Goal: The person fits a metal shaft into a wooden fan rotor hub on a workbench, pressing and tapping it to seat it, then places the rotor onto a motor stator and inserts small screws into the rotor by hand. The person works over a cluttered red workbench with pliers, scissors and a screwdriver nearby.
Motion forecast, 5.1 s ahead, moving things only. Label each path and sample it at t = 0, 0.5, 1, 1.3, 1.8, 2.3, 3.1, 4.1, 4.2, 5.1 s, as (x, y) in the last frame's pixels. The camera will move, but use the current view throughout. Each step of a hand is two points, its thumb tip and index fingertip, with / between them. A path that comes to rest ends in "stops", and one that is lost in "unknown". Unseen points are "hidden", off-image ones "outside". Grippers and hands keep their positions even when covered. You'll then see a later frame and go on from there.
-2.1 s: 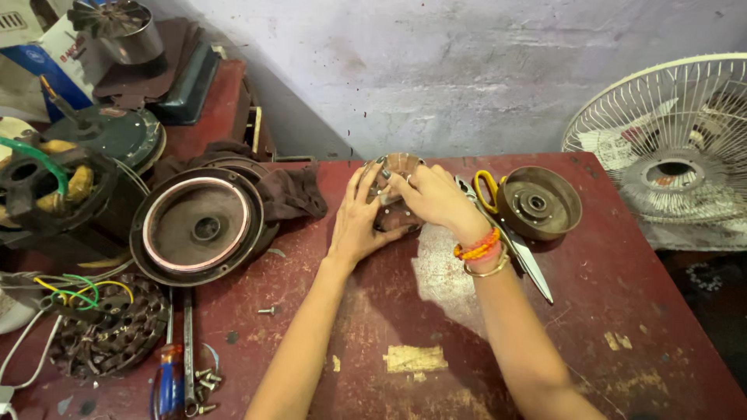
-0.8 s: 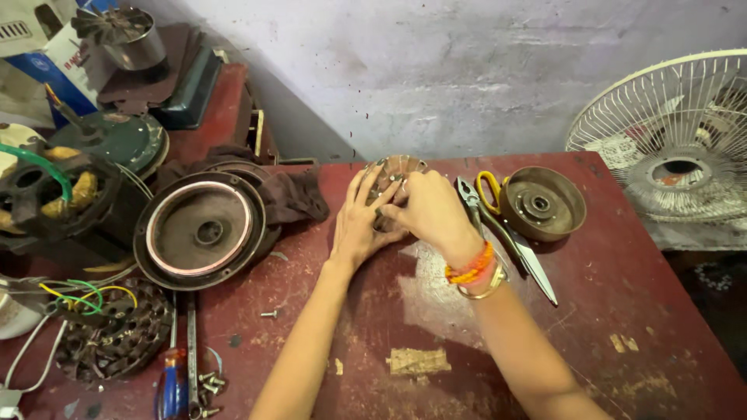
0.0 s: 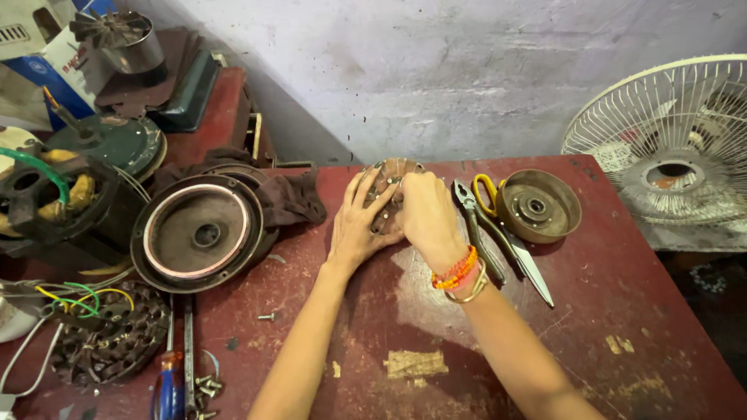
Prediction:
small piece of brown-grey sandpaper: hidden hidden hidden hidden (402, 230) (425, 226) (434, 173) (412, 172) stops
left hand: (400, 235)/(396, 186) (398, 235)/(395, 186) (399, 234)/(395, 186) (400, 237)/(396, 186) (393, 234)/(395, 186) (394, 217)/(355, 159) (407, 237)/(367, 165) (397, 222)/(380, 186) stops
right hand: (405, 208)/(403, 200) (404, 205)/(404, 197) (405, 205)/(407, 197) (397, 197)/(408, 195) (411, 177)/(415, 201) (423, 202)/(420, 193) (443, 168)/(441, 155) (415, 190)/(395, 170) (416, 186)/(397, 167) (416, 184)/(399, 166)

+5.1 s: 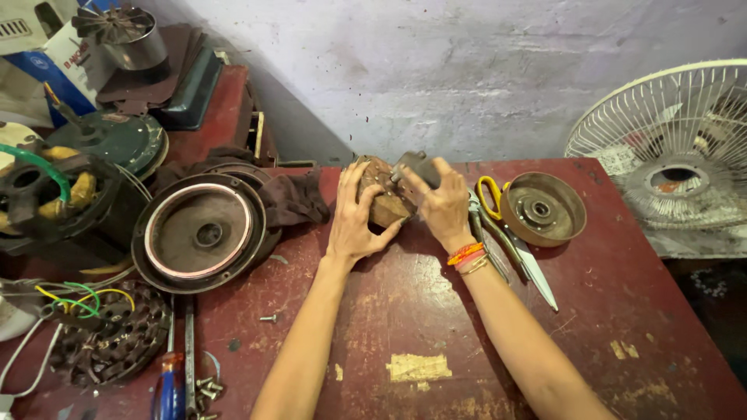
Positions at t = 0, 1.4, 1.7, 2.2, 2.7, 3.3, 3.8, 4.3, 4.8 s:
small piece of brown-grey sandpaper: (418, 170) (421, 170) (426, 175) (411, 156) (420, 151) (418, 162) (418, 164) (425, 158) (432, 153)
right hand: (418, 185)/(402, 167) (424, 188)/(407, 166) (425, 189)/(411, 171) (406, 188)/(403, 160) (417, 184)/(407, 152) (421, 189)/(405, 161) (418, 191)/(402, 169) (427, 191)/(409, 161) (431, 186)/(415, 157)

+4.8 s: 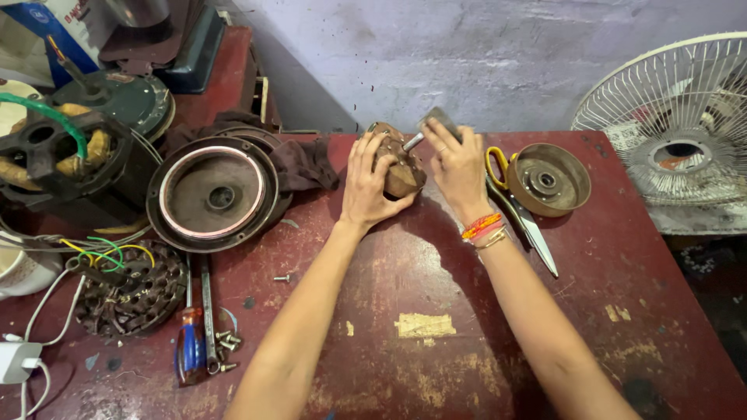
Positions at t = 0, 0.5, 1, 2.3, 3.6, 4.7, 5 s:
small piece of brown-grey sandpaper: (439, 124) (437, 123) (439, 122) (432, 128) (426, 138) (431, 135) (448, 122)
left hand: (411, 192)/(394, 158) (412, 192)/(395, 156) (414, 192)/(396, 157) (415, 192)/(398, 156) (414, 193)/(399, 158) (414, 187)/(398, 152) (414, 182)/(393, 138)
right hand: (436, 158)/(421, 128) (436, 159)/(419, 129) (432, 158)/(419, 131) (429, 160)/(417, 133) (430, 164)/(414, 142) (428, 166)/(413, 141) (443, 152)/(431, 127)

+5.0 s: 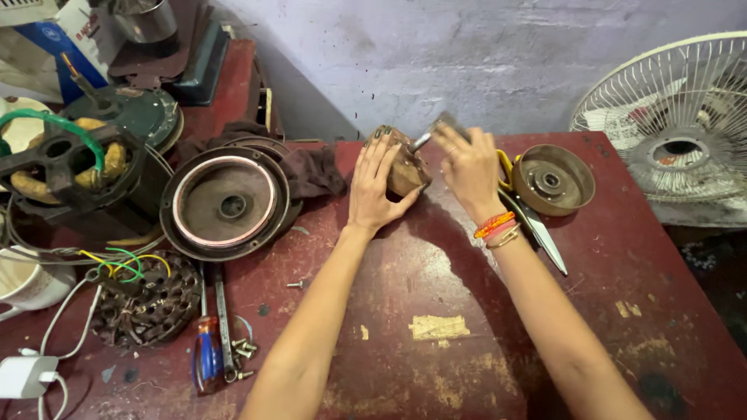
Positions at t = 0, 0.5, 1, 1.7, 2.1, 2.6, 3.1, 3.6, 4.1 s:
small piece of brown-grey sandpaper: (449, 127) (441, 131) (441, 130) (428, 141) (441, 126) (445, 124) (439, 129) (432, 134) (430, 137)
left hand: (418, 187)/(396, 144) (416, 189)/(398, 158) (415, 190)/(397, 159) (412, 190)/(397, 161) (411, 189)/(396, 159) (419, 194)/(395, 156) (412, 194)/(390, 141) stops
right hand: (446, 157)/(432, 133) (436, 166)/(425, 138) (435, 163)/(424, 135) (424, 164)/(413, 145) (435, 160)/(426, 132) (437, 161)/(428, 133) (431, 162)/(421, 136) (428, 165)/(416, 141) (425, 167)/(412, 142)

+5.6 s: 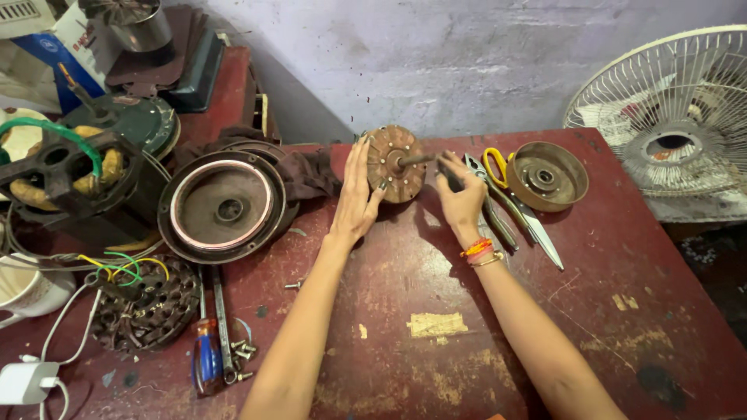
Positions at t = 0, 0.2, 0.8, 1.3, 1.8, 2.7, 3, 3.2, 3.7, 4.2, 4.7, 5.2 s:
small piece of brown-grey sandpaper: (449, 174) (430, 181) (432, 170) (413, 171) (432, 160) (421, 163) (430, 159) (425, 159) (431, 158) (431, 157) (431, 156) (425, 159)
left hand: (382, 188)/(365, 141) (373, 187)/(368, 142) (366, 185)/(354, 140) (365, 184)/(387, 158) stops
right hand: (441, 175)/(441, 155) (424, 184)/(425, 164) (426, 177)/(429, 148) (417, 188)/(406, 176) (430, 180)/(422, 156) (423, 185)/(411, 160) (423, 178)/(419, 158) (422, 178)/(415, 160) (426, 174)/(419, 160) (428, 175)/(421, 158) (429, 174)/(421, 156) (425, 178)/(415, 158)

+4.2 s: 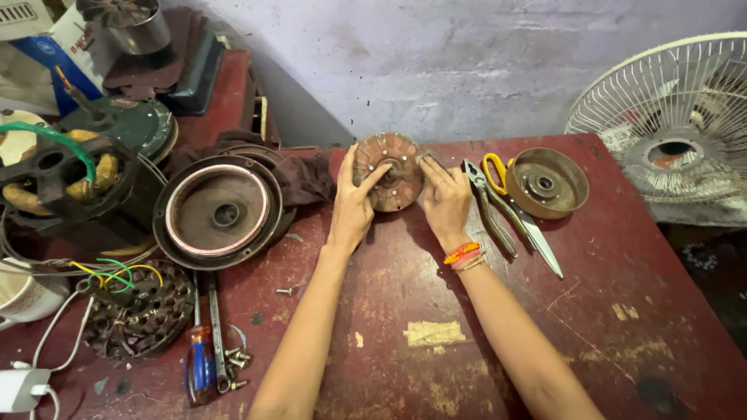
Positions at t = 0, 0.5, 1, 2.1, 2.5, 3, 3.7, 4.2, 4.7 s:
small piece of brown-grey sandpaper: (431, 161) (431, 161) (425, 163) (408, 173) (416, 163) (412, 166) (407, 171) (410, 171) (421, 167)
left hand: (363, 191)/(387, 162) (363, 191)/(386, 163) (361, 193)/(386, 164) (362, 192)/(386, 163) (367, 191)/(388, 162) (389, 199)/(390, 161) (389, 198)/(391, 163) (392, 197)/(370, 150) (385, 196)/(366, 139)
right hand: (427, 179)/(421, 162) (429, 178)/(420, 160) (424, 183)/(415, 162) (416, 183)/(407, 169) (420, 180)/(410, 163) (416, 184)/(408, 169) (416, 191)/(406, 176) (417, 179)/(412, 168) (427, 183)/(418, 166)

